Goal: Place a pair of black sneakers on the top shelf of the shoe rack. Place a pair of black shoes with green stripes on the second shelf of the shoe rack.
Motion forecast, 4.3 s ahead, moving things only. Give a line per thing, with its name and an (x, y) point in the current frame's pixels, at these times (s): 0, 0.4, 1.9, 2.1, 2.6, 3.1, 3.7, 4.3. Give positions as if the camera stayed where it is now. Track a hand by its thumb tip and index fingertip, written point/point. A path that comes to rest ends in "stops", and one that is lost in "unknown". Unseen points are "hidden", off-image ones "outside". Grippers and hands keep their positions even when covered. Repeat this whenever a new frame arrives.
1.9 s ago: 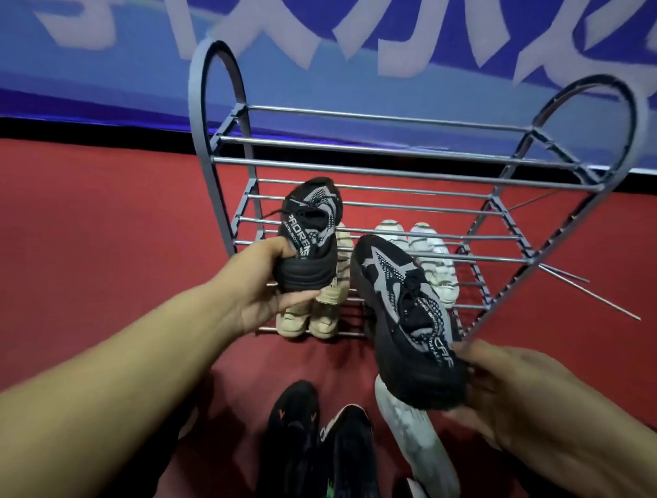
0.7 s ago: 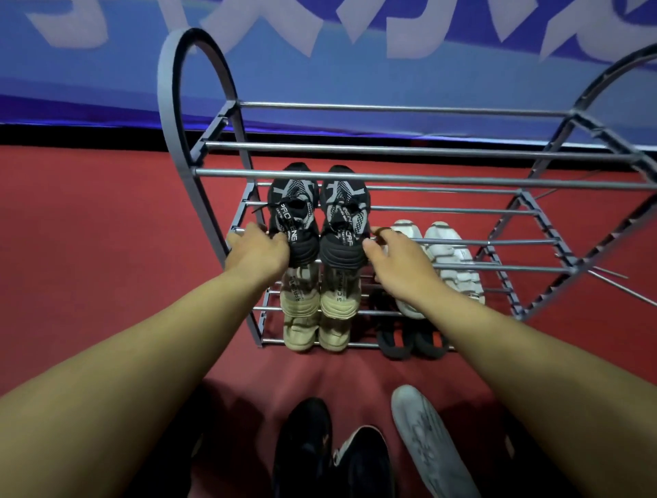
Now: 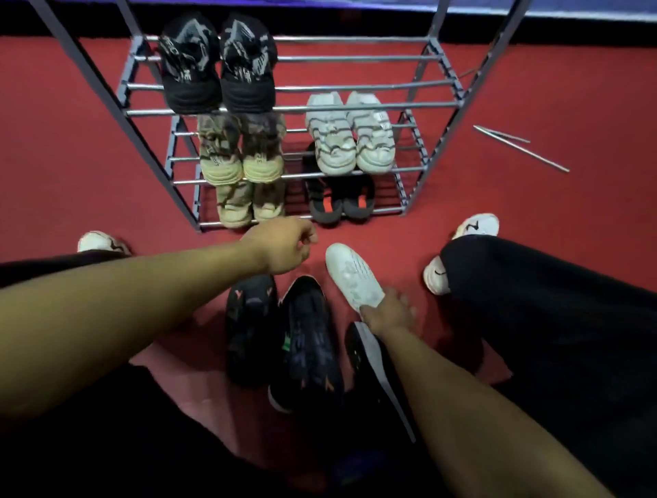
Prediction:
black shoe with green stripes: (378, 380) (378, 380) (319, 286) (311, 290) (298, 290) (281, 357) (279, 308) (255, 285)
black shoe with green stripes: (288, 344) (288, 344) (288, 358) (292, 359) (198, 268) (284, 292) (323, 291) (301, 264)
left hand: (306, 247)/(314, 241) (344, 298)/(339, 306) (291, 356)/(277, 337) (291, 356)/(290, 350) (191, 278)/(199, 282) (278, 298)/(284, 302) (293, 334)/(269, 335) (245, 289)/(246, 294)
right hand: (359, 308)/(384, 293) (369, 370)/(381, 367) (323, 286)/(338, 297) (314, 303)/(315, 302) (287, 312)/(282, 322) (298, 326)/(295, 320) (336, 331)/(332, 320) (310, 277)/(305, 276)

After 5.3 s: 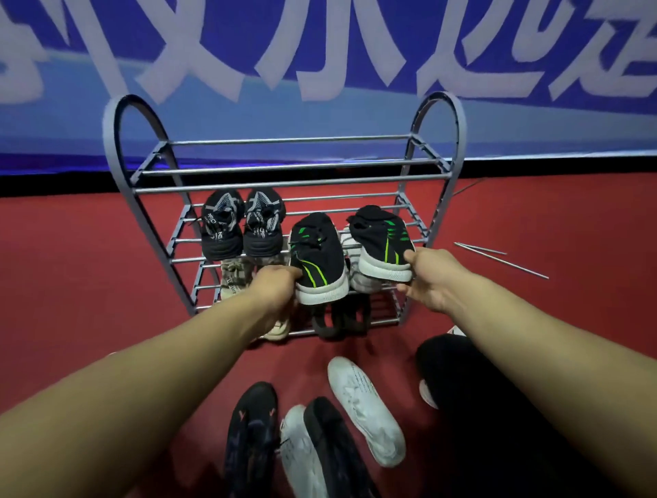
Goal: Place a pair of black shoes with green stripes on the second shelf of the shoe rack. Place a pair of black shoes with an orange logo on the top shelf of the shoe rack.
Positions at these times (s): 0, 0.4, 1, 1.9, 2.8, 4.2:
black shoe with green stripes: (317, 257) (335, 206) (331, 207) (313, 249) stops
black shoe with green stripes: (381, 242) (373, 203) (367, 207) (358, 245) stops
black shoe with orange logo: (337, 450) (337, 450) (337, 450) (337, 450) (315, 445) (301, 414)
left hand: (299, 274)/(305, 280) (319, 229)/(321, 232) (322, 226)/(319, 235) (282, 335)/(282, 325) (279, 454)/(284, 454) (220, 468)/(216, 469)
right hand: (402, 255)/(400, 253) (397, 229)/(385, 218) (390, 230)/(384, 229) (352, 363)/(349, 353) (328, 455)/(335, 448) (319, 451)/(320, 456)

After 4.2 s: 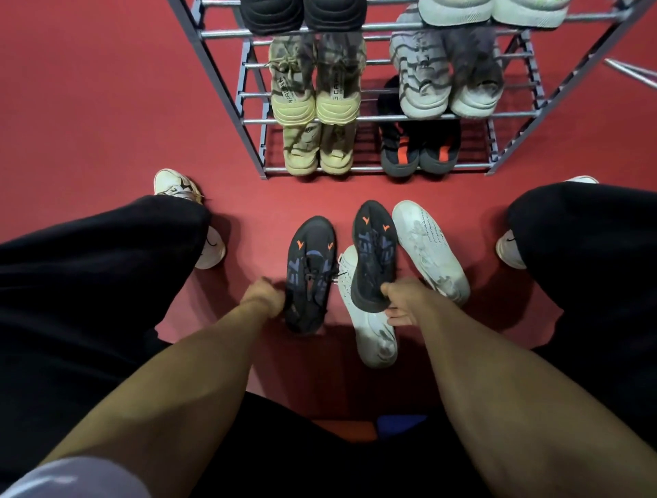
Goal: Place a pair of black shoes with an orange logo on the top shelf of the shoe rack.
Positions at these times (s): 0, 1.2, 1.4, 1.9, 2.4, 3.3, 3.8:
black shoe with orange logo: (310, 273) (315, 271) (315, 273) (314, 273) (313, 268) (318, 268) (325, 248)
black shoe with orange logo: (373, 255) (362, 233) (362, 233) (362, 233) (362, 233) (371, 249) (363, 239)
left hand: (282, 287)/(278, 287) (306, 265)/(310, 263) (309, 265)/(311, 262) (318, 264)/(315, 259) (303, 281)/(295, 282) (317, 298)/(310, 310) (322, 273)/(321, 278)
right hand: (380, 289)/(379, 292) (337, 255)/(327, 239) (312, 267)/(312, 252) (324, 248)/(324, 249) (307, 278)/(320, 283) (382, 281)/(398, 286) (350, 258)/(356, 265)

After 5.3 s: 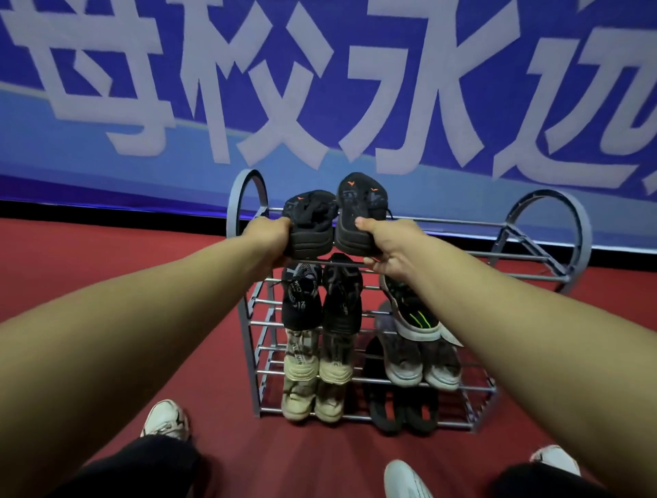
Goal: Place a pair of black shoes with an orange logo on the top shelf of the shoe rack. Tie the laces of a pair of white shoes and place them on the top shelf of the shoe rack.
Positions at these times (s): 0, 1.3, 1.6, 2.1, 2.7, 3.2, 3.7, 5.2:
black shoe with orange logo: (309, 223) (306, 229) (300, 240) stops
black shoe with orange logo: (360, 213) (354, 231) (348, 240) stops
white lace-up shoe: (407, 481) (407, 481) (407, 481) (407, 481) outside outside stops
left hand: (290, 224)/(296, 231) (287, 235)/(291, 237) (293, 261)/(295, 267) outside outside outside outside outside
right hand: (352, 219)/(361, 225) (352, 233)/(359, 249) (387, 261)/(396, 252) outside outside outside outside (337, 489)/outside

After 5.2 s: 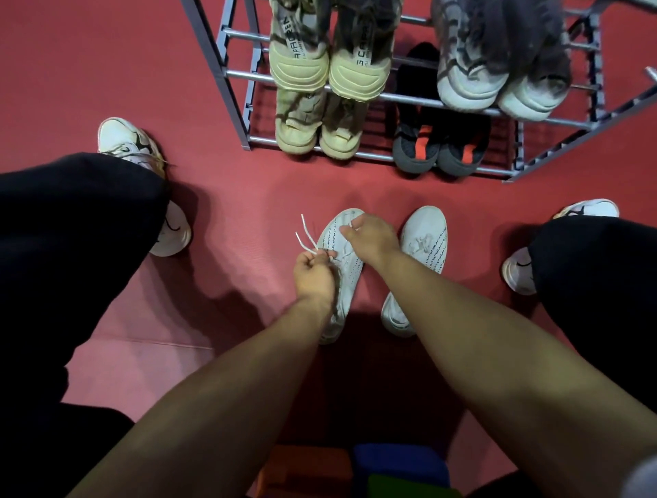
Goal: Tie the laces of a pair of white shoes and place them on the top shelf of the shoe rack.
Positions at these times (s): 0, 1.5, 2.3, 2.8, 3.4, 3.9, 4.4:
white lace-up shoe: (419, 262) (419, 262) (419, 262) (414, 268) (401, 257) (450, 196) outside
white lace-up shoe: (340, 269) (330, 292) (344, 301) (361, 289) (380, 309) hidden hidden
left hand: (322, 255)/(328, 259) (317, 267)/(324, 272) (329, 277)/(320, 292) (337, 296)/(328, 294) (333, 299)/(328, 297) (344, 237)/(334, 251) unknown
right hand: (343, 225)/(349, 238) (358, 252)/(361, 242) (432, 264)/(433, 274) (408, 310)/(413, 316) (385, 285)/(387, 291) (474, 235)/(464, 244) unknown

